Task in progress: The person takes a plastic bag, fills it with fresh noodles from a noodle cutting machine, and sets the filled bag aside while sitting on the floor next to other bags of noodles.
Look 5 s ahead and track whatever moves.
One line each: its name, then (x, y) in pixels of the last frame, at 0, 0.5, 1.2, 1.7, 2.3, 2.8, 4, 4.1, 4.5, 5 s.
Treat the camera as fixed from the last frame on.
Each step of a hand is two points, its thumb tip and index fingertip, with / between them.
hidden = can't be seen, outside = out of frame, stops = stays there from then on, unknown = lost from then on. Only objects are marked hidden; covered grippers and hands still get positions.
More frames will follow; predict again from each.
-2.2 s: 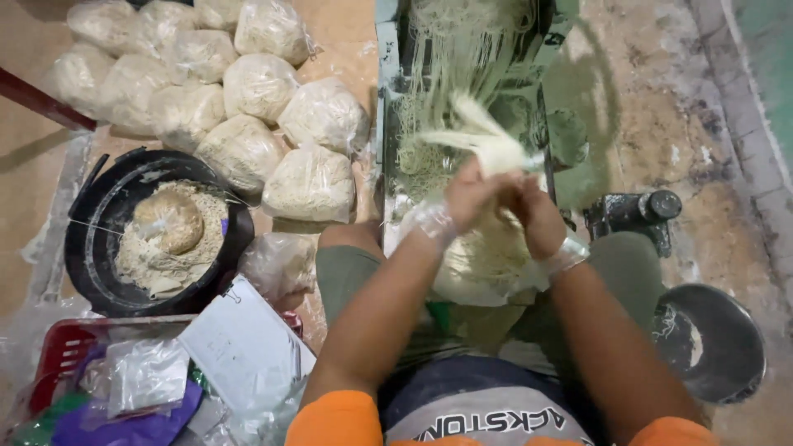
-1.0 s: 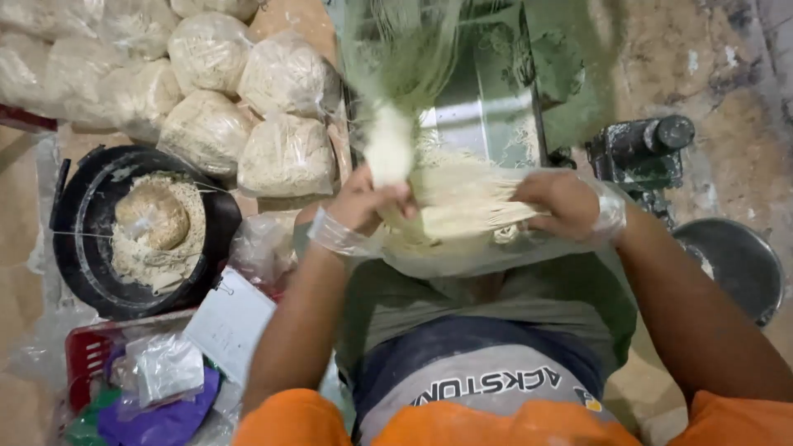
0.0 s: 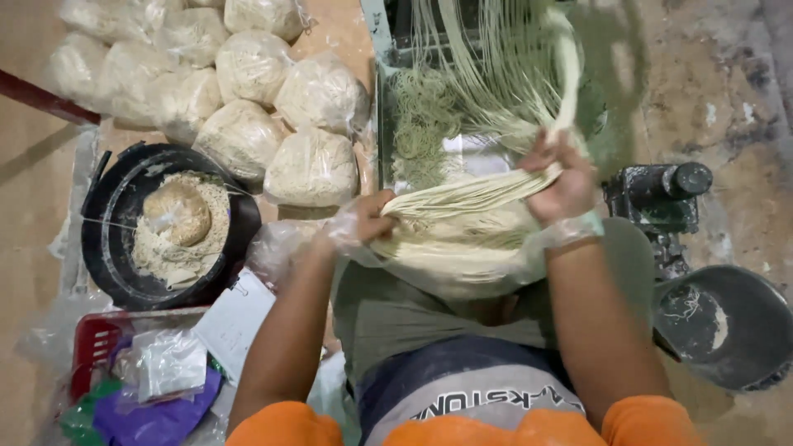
clear plastic bag of noodles: (458, 245) (487, 257) (477, 249) (483, 249) (484, 243) (483, 247) (473, 247) (472, 245) (482, 244) (482, 238)
bunch of fresh noodle strands: (483, 192) (457, 153) (450, 164) (430, 174) (443, 182) (438, 186) (496, 196) (491, 192) (476, 143) (451, 187)
left hand: (399, 230)/(403, 210) (420, 95)/(468, 98) (451, 196)/(450, 204) (455, 210)/(436, 222) (457, 201)/(447, 216) (450, 204)/(447, 220) (417, 232)/(417, 216) (421, 220)/(417, 200) (455, 70)/(489, 67) (469, 169)/(452, 193)
right hand: (558, 135)/(539, 128) (466, 233)/(476, 239) (500, 226)/(497, 196) (492, 265)/(482, 237) (477, 233)/(489, 202) (482, 236)/(490, 198) (587, 133)/(564, 126) (566, 137)/(554, 136) (486, 214)/(496, 222) (548, 236)/(544, 220)

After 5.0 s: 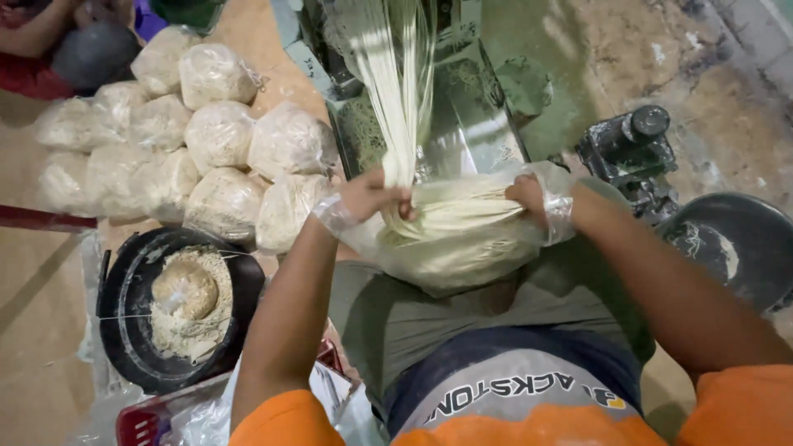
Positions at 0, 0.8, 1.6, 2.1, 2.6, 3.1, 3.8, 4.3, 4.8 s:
clear plastic bag of noodles: (452, 238) (461, 238) (442, 243) (432, 242) (447, 224) (455, 231) (450, 234) (458, 224) (453, 214)
bunch of fresh noodle strands: (409, 198) (399, 181) (454, 186) (407, 152) (429, 129) (400, 174) (376, 173) (398, 131) (429, 168)
left hand: (413, 179)/(404, 206) (410, 195)/(415, 220) (427, 258)/(430, 225) (390, 150)/(420, 175) (369, 40)/(385, 47) (406, 152)/(401, 167) (384, 187)/(388, 194) (407, 150)/(395, 148) (349, 144)/(357, 135)
right hand: (519, 216)/(511, 203) (457, 233)/(453, 208) (480, 102)/(446, 108) (392, 164)/(395, 172) (469, 202)/(478, 208) (524, 204)/(514, 187) (478, 240)/(468, 214) (444, 208)/(449, 171) (450, 212)/(452, 181)

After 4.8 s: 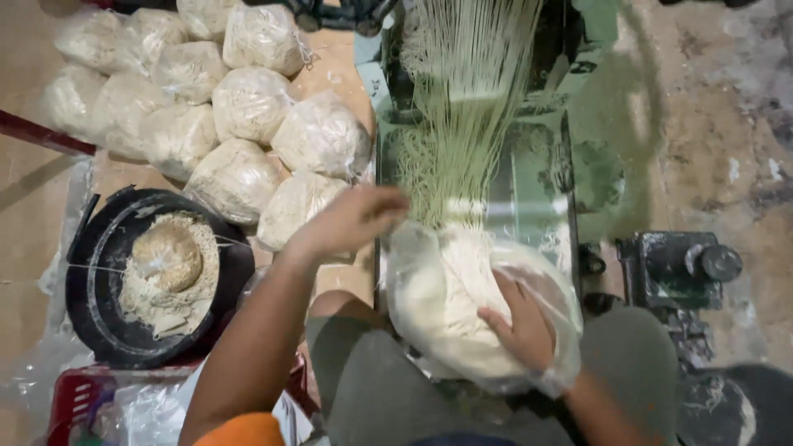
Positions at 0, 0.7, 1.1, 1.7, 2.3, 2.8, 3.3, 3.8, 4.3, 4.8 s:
clear plastic bag of noodles: (481, 310) (476, 298) (481, 319) (479, 306) (474, 311) (482, 319) (493, 358) (480, 337) (478, 343) (495, 385)
bunch of fresh noodle strands: (468, 254) (468, 254) (468, 254) (468, 254) (472, 216) (481, 229) (477, 368) (485, 324) (482, 337) (500, 327)
left hand: (397, 219)/(408, 204) (445, 138)/(447, 102) (427, 267)/(433, 270) (456, 166)/(441, 126) (478, 228)/(462, 218) (488, 204)/(472, 189) (459, 354)/(471, 299) (459, 340)/(499, 320) (452, 367)/(452, 307) (451, 190)/(513, 189)
right hand: (478, 308)/(489, 270) (479, 306)/(492, 268) (475, 305)/(487, 261) (533, 169)/(564, 156) (474, 215)/(486, 219) (478, 205)/(499, 192) (519, 327)/(517, 310) (444, 291)/(480, 262) (486, 249)/(490, 232) (482, 301)/(493, 259)

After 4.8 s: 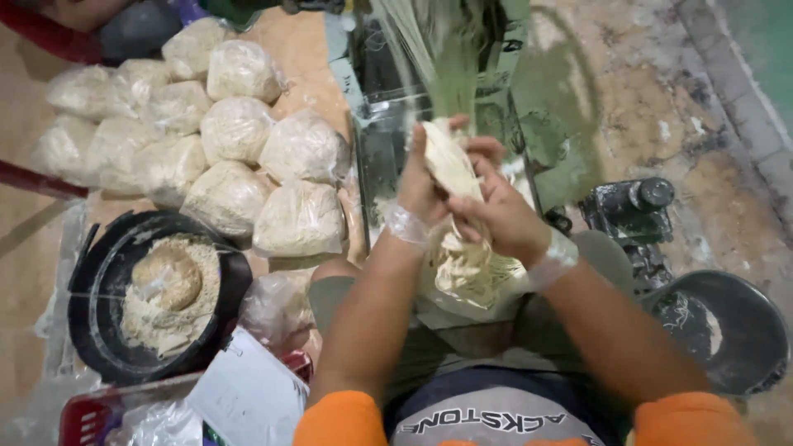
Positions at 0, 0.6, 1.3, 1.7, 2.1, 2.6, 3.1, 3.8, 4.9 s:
clear plastic bag of noodles: (473, 275) (473, 258) (480, 265) (468, 257) (464, 250) (476, 259) (450, 280) (615, 336) outside
bunch of fresh noodle strands: (452, 171) (416, 181) (413, 186) (478, 183) (489, 181) (458, 146) (439, 189) (572, 242) (634, 306)
left hand: (412, 119)/(461, 117) (428, 206)/(420, 223) (423, 216)/(407, 222) (520, 223)/(496, 225) (518, 203)/(493, 196) (495, 152)/(487, 145) (465, 253)/(473, 240) (576, 259)/(574, 230) (547, 319)/(559, 309)
right hand: (451, 206)/(454, 172) (512, 237)/(501, 219) (616, 304)/(582, 321) (499, 313)/(473, 279) (453, 289)/(467, 268) (425, 270)/(432, 241) (468, 234)/(476, 254) outside outside

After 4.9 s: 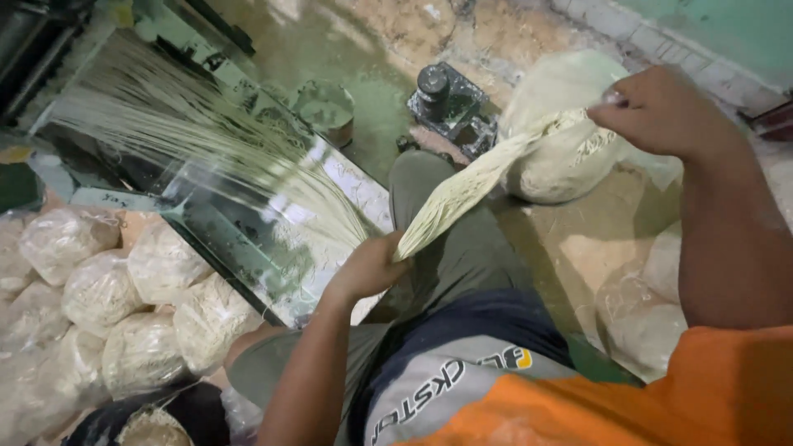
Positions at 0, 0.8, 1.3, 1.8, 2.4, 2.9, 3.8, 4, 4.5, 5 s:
bunch of fresh noodle strands: (458, 196) (476, 190) (480, 194) (480, 195) (477, 209) (505, 172) (517, 172) (516, 167) (557, 150) hidden
left hand: (405, 261)/(415, 242) (439, 252)/(445, 233) (449, 252)/(446, 238) (458, 251)/(452, 233) (393, 272)/(402, 246) (463, 229)/(471, 204) (426, 193)/(422, 202) (411, 168)/(410, 177) (297, 199)/(292, 193) (302, 210)/(289, 209)
right hand: (595, 107)/(640, 116) (592, 139)/(617, 120) (616, 157)/(613, 163) (653, 170)/(670, 164) (567, 179)/(545, 148) (540, 164)/(549, 95) (440, 206)/(444, 209) (431, 195)/(439, 198) (597, 110)/(662, 71) (406, 184)/(419, 151)

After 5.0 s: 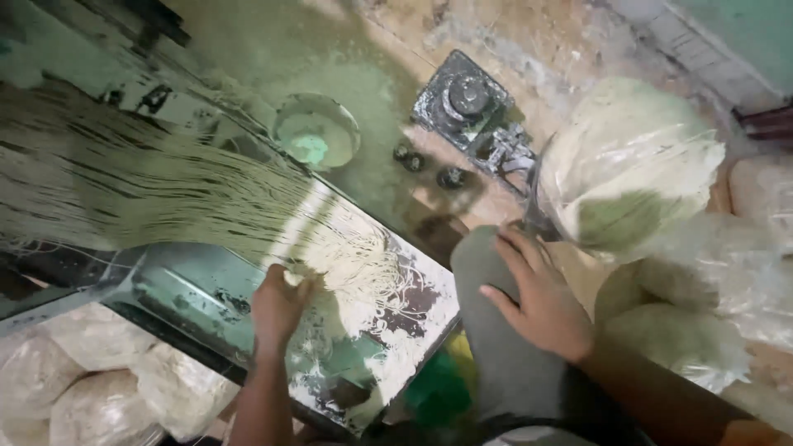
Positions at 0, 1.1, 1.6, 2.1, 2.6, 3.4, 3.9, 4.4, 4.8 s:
clear plastic bag of noodles: (629, 167) (629, 167) (625, 166) (637, 231) (653, 181) (659, 161) (694, 226) (337, 385) (339, 395)
bunch of fresh noodle strands: hidden (683, 184) (693, 232) outside (781, 191) (768, 217) outside hidden hidden
left hand: (312, 280)/(290, 275) (660, 217)/(667, 179) (718, 244)/(710, 220) outside outside/(759, 146) (748, 288)/(705, 277) outside outside outside
right hand: (482, 288)/(490, 238) (665, 309)/(663, 300) (721, 232)/(744, 167) outside outside outside unknown

